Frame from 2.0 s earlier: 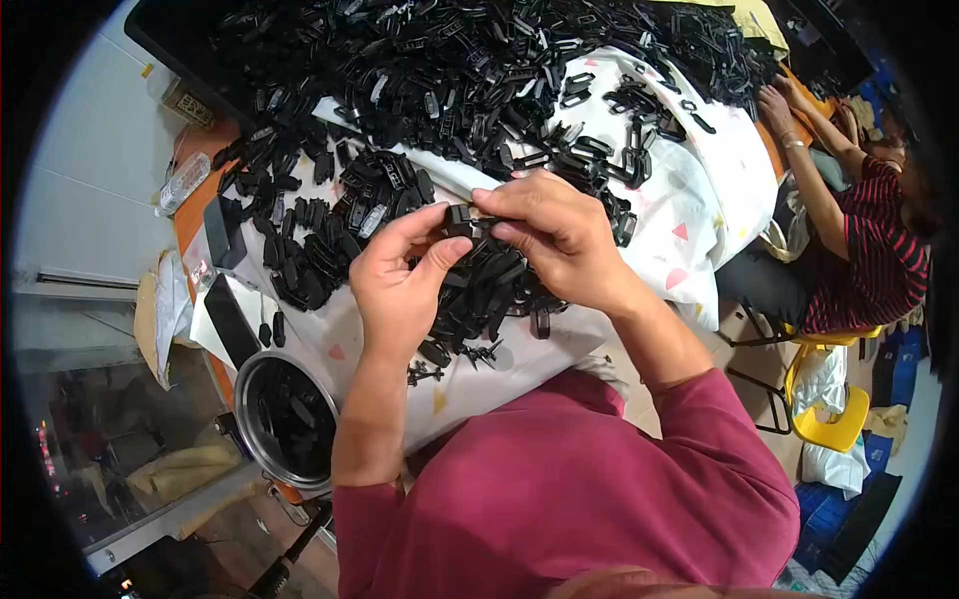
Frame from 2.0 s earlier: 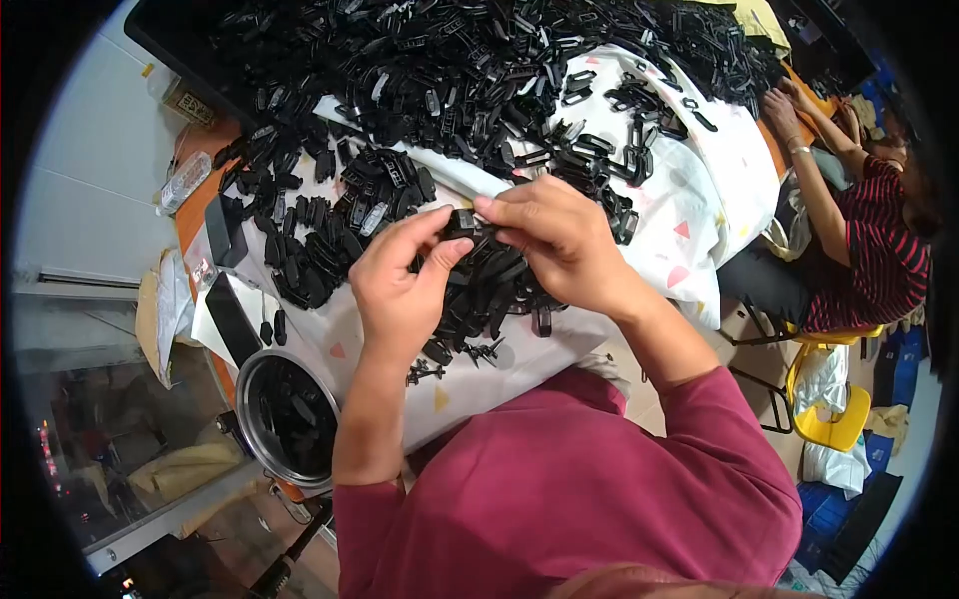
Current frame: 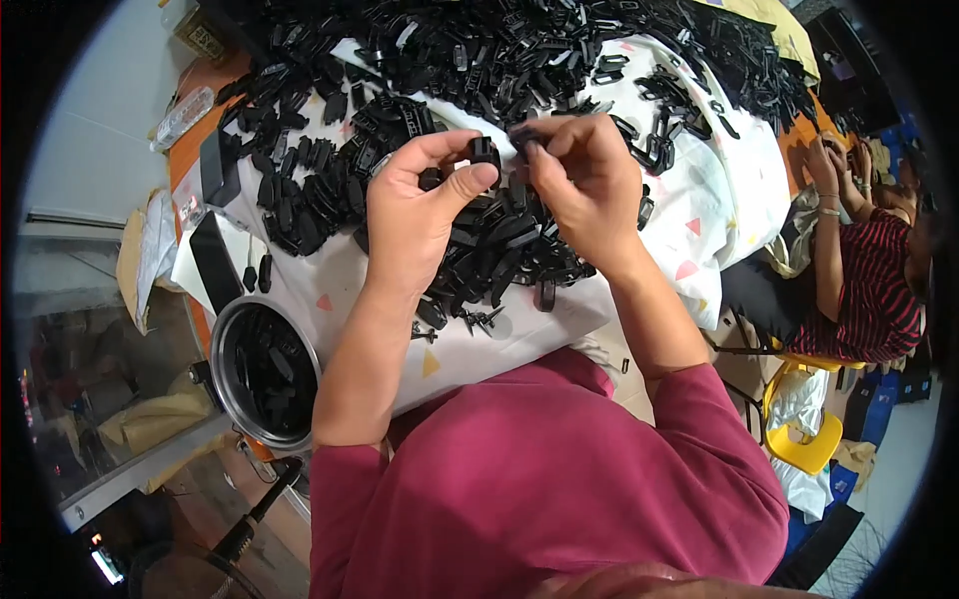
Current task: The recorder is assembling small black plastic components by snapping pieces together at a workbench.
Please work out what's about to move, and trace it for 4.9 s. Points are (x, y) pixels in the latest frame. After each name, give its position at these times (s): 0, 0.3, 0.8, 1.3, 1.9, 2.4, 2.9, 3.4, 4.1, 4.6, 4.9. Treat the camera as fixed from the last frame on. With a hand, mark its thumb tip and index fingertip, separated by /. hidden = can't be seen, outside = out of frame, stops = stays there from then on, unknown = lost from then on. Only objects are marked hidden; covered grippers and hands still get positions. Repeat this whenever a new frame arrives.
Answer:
black plastic clip body: (484, 156) (473, 156) (499, 154) (494, 175) (491, 188) hidden hidden hidden hidden (460, 294) (408, 307)
black plastic clip insert: (526, 139) (512, 166) (545, 148) (519, 177) (500, 191) hidden hidden hidden hidden hidden hidden
black plastic clip body: hidden hidden hidden hidden hidden hidden (475, 153) (480, 185) (487, 209) (494, 208) (415, 223)
black plastic clip insert: hidden hidden hidden hidden hidden (566, 98) (511, 157) (512, 180) (504, 209) (503, 213) (422, 227)
left hand: (494, 168)/(480, 136) (486, 170)/(470, 141) (504, 175)/(487, 142) (497, 189)/(489, 159) (450, 175)/(460, 167) (395, 173)/(381, 163) (478, 175)/(470, 149) (465, 192)/(466, 171) (476, 210)/(485, 191) (469, 213)/(473, 185) (383, 235)/(392, 210)
right hand: (528, 155)/(538, 144) (509, 182)/(518, 155) (550, 173)/(551, 134) (539, 195)/(527, 166) (502, 211)/(504, 186) (543, 111)/(553, 89) (503, 169)/(502, 133) (533, 179)/(515, 142) (532, 219)/(508, 192) (501, 231)/(499, 195) (439, 233)/(433, 207)

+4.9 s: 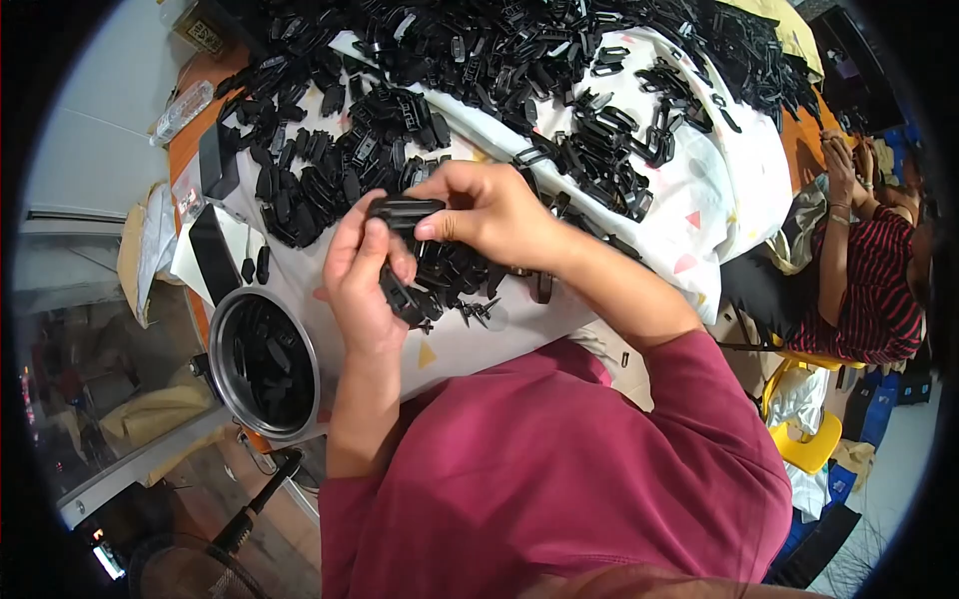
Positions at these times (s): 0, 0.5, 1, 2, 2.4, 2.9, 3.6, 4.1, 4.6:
black plastic clip body: hidden hidden (437, 153) (460, 189) (471, 210) hidden hidden hidden hidden
black plastic clip insert: hidden hidden (494, 133) (477, 190) (480, 212) hidden hidden hidden hidden
black plastic clip body: hidden hidden hidden hidden hidden hidden (436, 144) (438, 168) (458, 158)
left hand: (373, 224)/(382, 199) (345, 231)/(328, 219) (434, 168)/(428, 153) (460, 207)/(445, 182) (443, 201)/(457, 183) (366, 157)/(373, 154) (435, 150)/(430, 133) (478, 171)/(471, 140) (481, 183)/(450, 161)
right hand: (429, 221)/(423, 195) (575, 82)/(572, 69) (498, 136)/(493, 127) (506, 199)/(487, 169) (485, 221)/(485, 202) (514, 123)/(525, 113) (489, 141)/(475, 132) (504, 134)/(486, 128) (519, 118)/(493, 119)

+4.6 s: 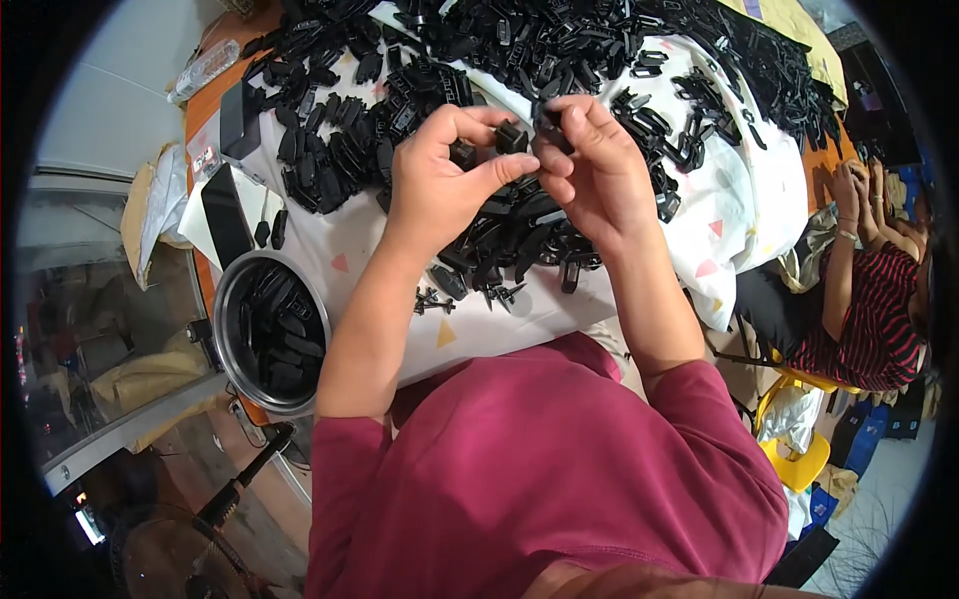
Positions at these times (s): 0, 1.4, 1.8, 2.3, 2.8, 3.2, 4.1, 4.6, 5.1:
black plastic clip body: (509, 138) (535, 149) (545, 158) (378, 152) hidden hidden hidden (410, 160) hidden
black plastic clip insert: (548, 124) (557, 150) (555, 159) (382, 155) hidden hidden hidden hidden hidden
black plastic clip body: hidden hidden hidden hidden hidden (513, 143) (520, 156) (414, 120) hidden
black plastic clip insert: hidden hidden hidden hidden (598, 88) (540, 148) (532, 158) (418, 123) hidden
left hand: (530, 166)/(501, 140) (541, 173)/(521, 136) (532, 163)/(532, 145) (365, 112)/(372, 117) (478, 166)/(459, 155) (517, 163)/(499, 144) (546, 174)/(531, 143) (393, 84)/(413, 91) (513, 167)/(499, 152)
right hand: (580, 108)/(552, 105) (594, 128)/(576, 135) (557, 166)/(560, 145) (581, 69)/(601, 70) (587, 90)/(601, 73) (553, 142)/(542, 123) (553, 190)/(550, 158) (579, 96)/(581, 75) (592, 109)/(583, 82)

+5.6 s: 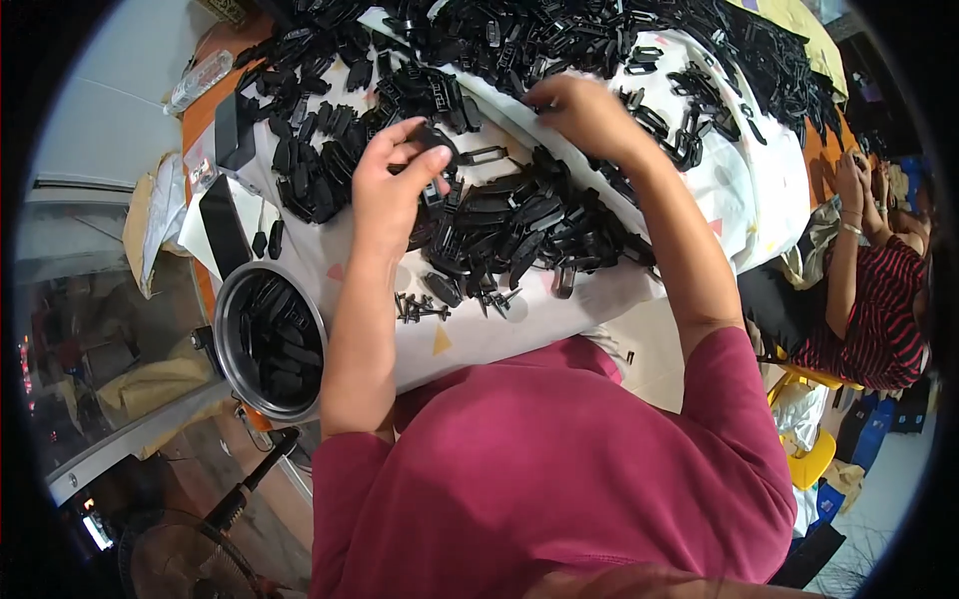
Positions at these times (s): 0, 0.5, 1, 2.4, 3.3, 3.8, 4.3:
black plastic clip body: (435, 145) (447, 154) (465, 136) hidden hidden hidden hidden
black plastic clip insert: (545, 106) (482, 94) (495, 132) hidden hidden hidden hidden
black plastic clip body: hidden hidden hidden hidden (404, 173) (440, 168) (461, 180)
black plastic clip insert: hidden hidden hidden hidden (461, 175) (464, 164) (485, 182)
left hand: (448, 149)/(437, 135) (453, 157)/(446, 133) (469, 159)/(457, 132) (427, 162)/(428, 160) (426, 183)/(409, 152) (461, 186)/(441, 148) (474, 195)/(460, 158)
right hand: (543, 122)/(531, 101) (487, 103)/(478, 88) (534, 151)/(493, 115) (565, 90)/(564, 77) (487, 186)/(475, 170) (502, 175)/(460, 145) (524, 192)/(480, 166)

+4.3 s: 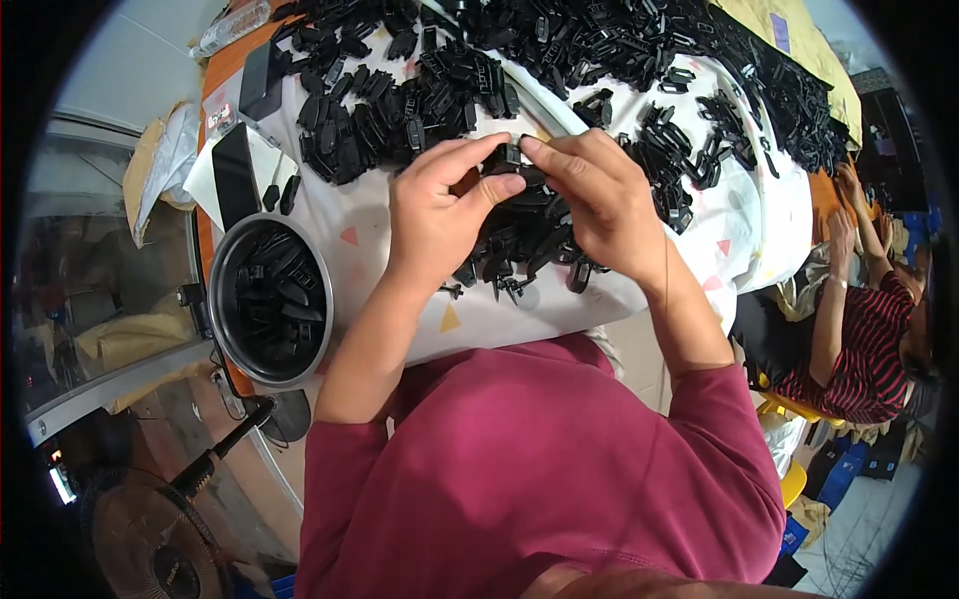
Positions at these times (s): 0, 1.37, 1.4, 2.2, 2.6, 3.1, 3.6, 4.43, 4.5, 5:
black plastic clip body: hidden (488, 143) (488, 143) (510, 139) (518, 160) (519, 145) hidden hidden hidden hidden
black plastic clip insert: hidden (534, 109) (520, 134) (593, 131) (540, 157) (527, 148) hidden hidden hidden hidden
black plastic clip body: hidden hidden hidden hidden hidden hidden hidden (553, 139) (552, 142) (542, 158)
black plastic clip insert: hidden hidden hidden hidden hidden hidden hidden (580, 142) (576, 140) (565, 162)
left hand: (515, 176)/(504, 137) (500, 160)/(490, 129) (507, 160)/(495, 127) (531, 170)/(513, 122) (536, 188)/(521, 148) (484, 129)/(501, 118) (526, 150)/(528, 139) (559, 167)/(548, 125) (558, 168)/(547, 126) (550, 171)/(542, 131)
right hand: (561, 181)/(528, 148) (564, 104)/(562, 69) (553, 131)/(543, 94) (601, 170)/(581, 137) (583, 179)/(554, 153) (548, 142)/(544, 107) (605, 84)/(623, 83) (587, 164)/(584, 128) (593, 163)/(591, 127) (599, 184)/(581, 149)

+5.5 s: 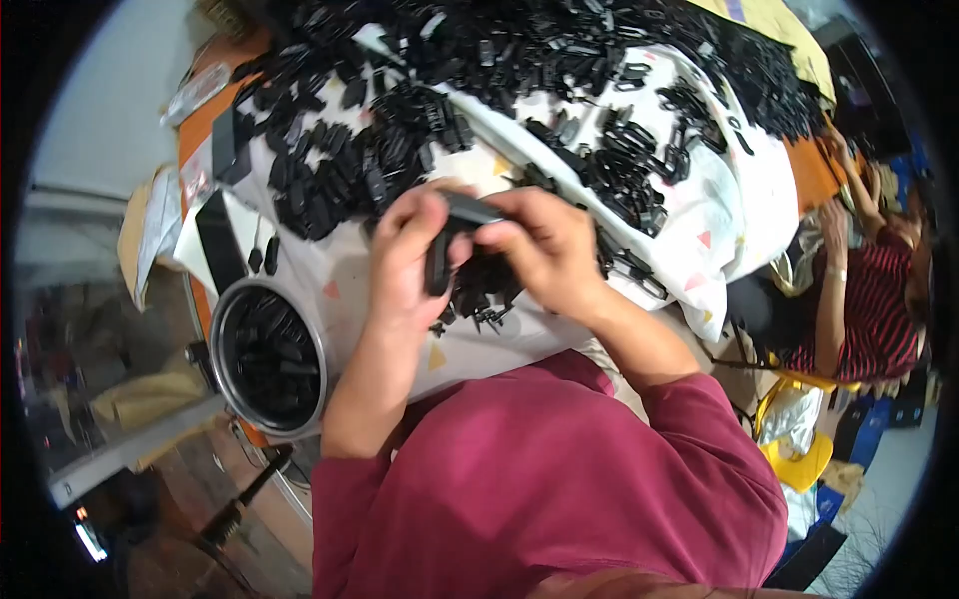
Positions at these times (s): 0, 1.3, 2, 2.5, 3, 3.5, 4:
left hand: (434, 198)/(454, 189) (156, 456)/(132, 444) (140, 415)/(118, 391) (77, 365)/(55, 353) (83, 320)/(62, 299) (126, 332)/(103, 303) (152, 320)/(127, 280)
right hand: (482, 232)/(480, 205) (562, 97)/(571, 76) unknown

